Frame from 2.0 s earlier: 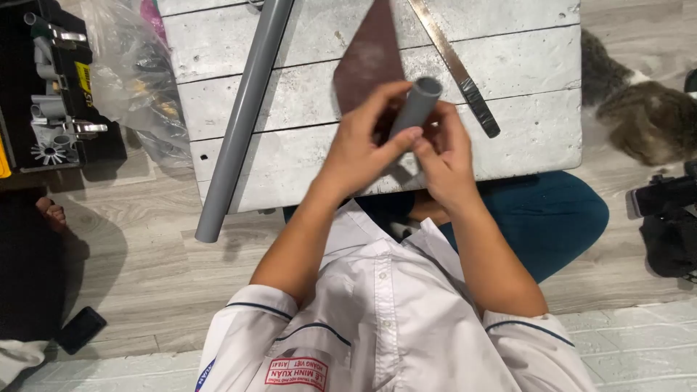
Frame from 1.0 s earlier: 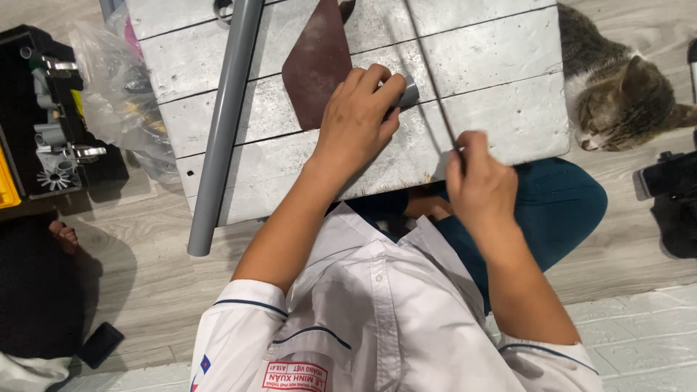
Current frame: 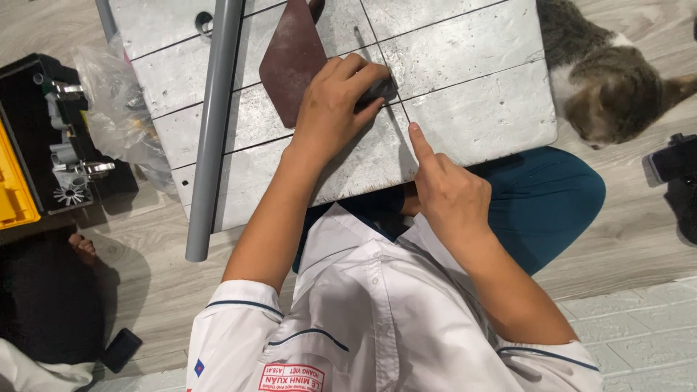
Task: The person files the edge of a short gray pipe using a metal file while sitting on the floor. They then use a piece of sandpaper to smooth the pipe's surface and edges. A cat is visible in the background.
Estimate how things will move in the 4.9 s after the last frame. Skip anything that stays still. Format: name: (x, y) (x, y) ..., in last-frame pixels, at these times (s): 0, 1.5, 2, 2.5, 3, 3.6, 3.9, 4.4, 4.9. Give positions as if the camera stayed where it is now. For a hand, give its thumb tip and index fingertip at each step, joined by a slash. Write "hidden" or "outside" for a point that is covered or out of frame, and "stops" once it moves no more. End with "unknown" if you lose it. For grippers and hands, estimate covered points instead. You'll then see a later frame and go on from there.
long thin metal file: (392, 78) (391, 68) (391, 71) (396, 86) (392, 77) (385, 53) (391, 69) (386, 54) (387, 53)
right hand: (428, 164)/(418, 124) (422, 147)/(413, 109) (425, 157)/(418, 120) (428, 171)/(422, 134) (422, 167)/(416, 129) (416, 132)/(406, 93) (422, 154)/(414, 117) (415, 137)/(407, 96) (418, 138)/(407, 94)

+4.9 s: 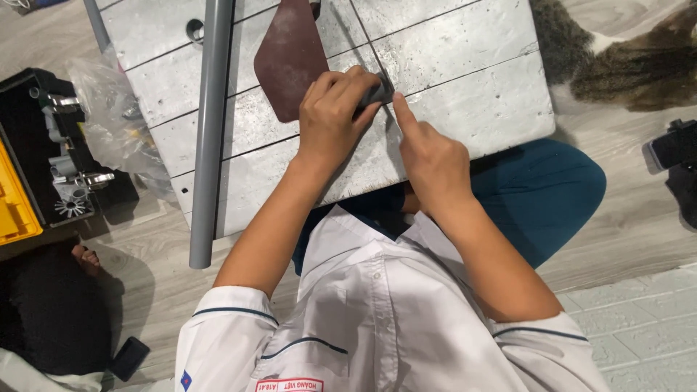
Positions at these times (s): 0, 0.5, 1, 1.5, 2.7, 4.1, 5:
long thin metal file: (376, 54) (381, 62) (383, 63) (392, 77) (375, 51) (385, 74) (390, 80)
right hand: (413, 136)/(399, 94) (417, 140)/(405, 101) (424, 145)/(409, 107) (427, 162)/(418, 122) (413, 128)/(394, 90) (421, 156)/(407, 121) (424, 161)/(408, 127)

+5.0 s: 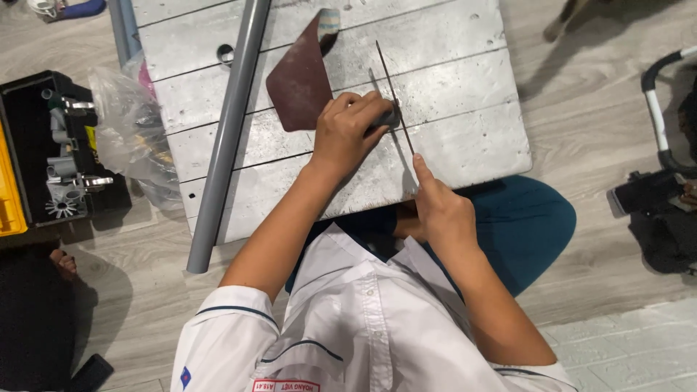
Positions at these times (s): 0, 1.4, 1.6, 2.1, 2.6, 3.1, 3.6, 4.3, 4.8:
long thin metal file: (400, 112) (397, 101) (399, 106) (404, 109) (401, 103) (395, 82) (396, 85) (412, 128) (406, 107)
right hand: (424, 186)/(413, 154) (419, 149)/(426, 158) (425, 169)/(429, 173) (428, 179)/(431, 178) (421, 167)/(427, 163) (414, 147)/(417, 142) (415, 144)/(416, 150) (435, 196)/(438, 195) (431, 181)/(432, 178)

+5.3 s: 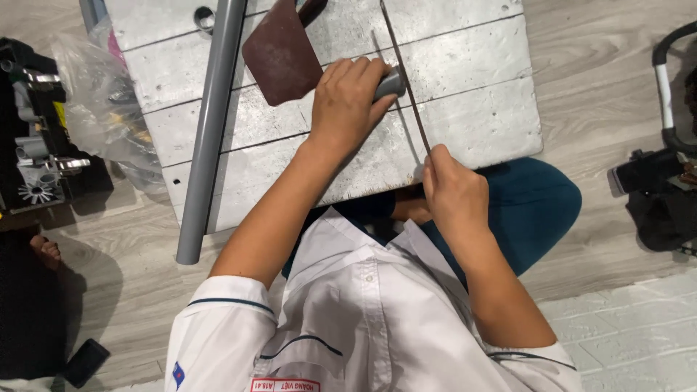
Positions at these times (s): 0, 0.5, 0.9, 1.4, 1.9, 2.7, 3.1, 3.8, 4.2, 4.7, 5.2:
long thin metal file: (408, 87) (399, 75) (403, 74) (399, 54) (399, 54) (402, 47) (404, 54) (412, 81) (411, 73) (416, 89) (411, 87)
left hand: (389, 96)/(384, 73) (394, 97)/(376, 74) (395, 99)/(380, 73) (392, 98)/(381, 71) (391, 99)/(382, 68) (395, 101)/(385, 71) (396, 101)/(386, 70) (401, 102)/(388, 74) (406, 101)/(391, 74) (406, 101)/(392, 74) (390, 86)/(380, 57)
right hand: (431, 166)/(435, 165) (417, 147)/(421, 155) (426, 145)/(428, 154) (420, 125)/(424, 123) (419, 129)/(425, 127) (422, 122)/(426, 118) (423, 123)/(428, 122) (431, 155)/(434, 167) (430, 147)/(433, 158) (435, 160)/(439, 174) (430, 158)/(436, 157)

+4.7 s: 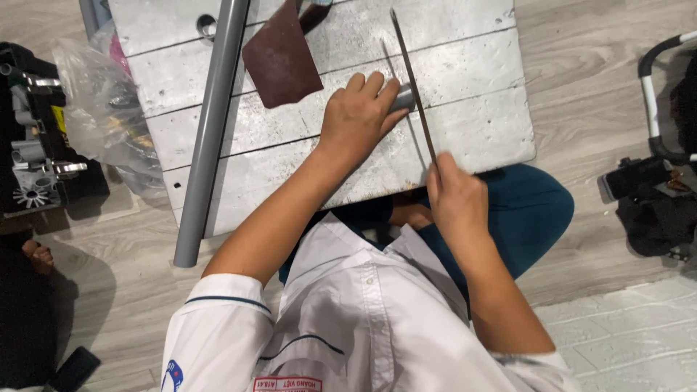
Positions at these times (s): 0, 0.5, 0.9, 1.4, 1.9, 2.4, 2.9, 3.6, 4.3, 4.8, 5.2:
short gray pipe: (396, 99) (388, 86) (388, 89) (389, 92) (389, 91) (388, 90) (390, 90) (394, 94) (393, 89) (397, 91) (399, 93)
long thin metal file: (417, 98) (413, 96) (414, 104) (410, 91) (409, 81) (401, 59) (405, 64) (409, 65) (416, 98) (417, 94) (421, 99)
left hand: (407, 110)/(394, 84) (392, 95)/(383, 68) (394, 95)/(386, 68) (399, 103)/(387, 76) (403, 100)/(390, 73) (402, 99)/(387, 74) (396, 100)/(389, 71) (400, 104)/(395, 75) (401, 96)/(390, 71) (402, 99)/(395, 71) (405, 100)/(398, 74)
right hand: (435, 166)/(439, 179) (431, 163)/(436, 162) (432, 172)/(437, 173) (424, 155)/(428, 160) (424, 143)/(428, 150) (420, 118)/(420, 126) (418, 135)/(425, 130) (419, 133)/(425, 126) (432, 166)/(438, 167) (430, 156)/(436, 155) (434, 166)/(440, 166)

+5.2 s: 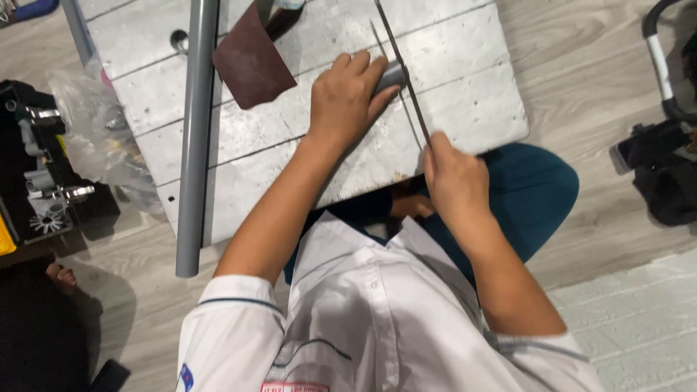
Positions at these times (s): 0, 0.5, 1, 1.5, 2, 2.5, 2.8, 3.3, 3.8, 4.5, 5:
short gray pipe: (386, 79) (390, 81) (382, 68) (385, 66) (386, 64) (363, 46) (372, 57) (366, 62) (343, 45) (356, 49) (356, 47)
long thin metal file: (408, 83) (406, 64) (391, 35) (388, 21) (391, 12) (388, 56) (379, 27) (382, 42) (368, 42) (364, 18) (380, 47)
left hand: (393, 85)/(381, 59) (398, 89)/(388, 60) (392, 77)/(379, 49) (396, 80)/(382, 49) (397, 75)/(384, 49) (378, 57)/(359, 30) (385, 67)/(370, 41) (376, 70)/(365, 43) (354, 51)/(339, 24) (365, 59)/(351, 29) (365, 56)/(351, 33)
right hand: (430, 150)/(437, 150) (425, 126)/(430, 119) (409, 95)/(415, 92) (412, 94)/(418, 98) (415, 89)/(421, 95) (418, 117)/(423, 127) (406, 96)/(411, 99) (403, 114)/(412, 113) (398, 112)/(404, 105) (396, 95)/(402, 89) (408, 116)/(414, 103)

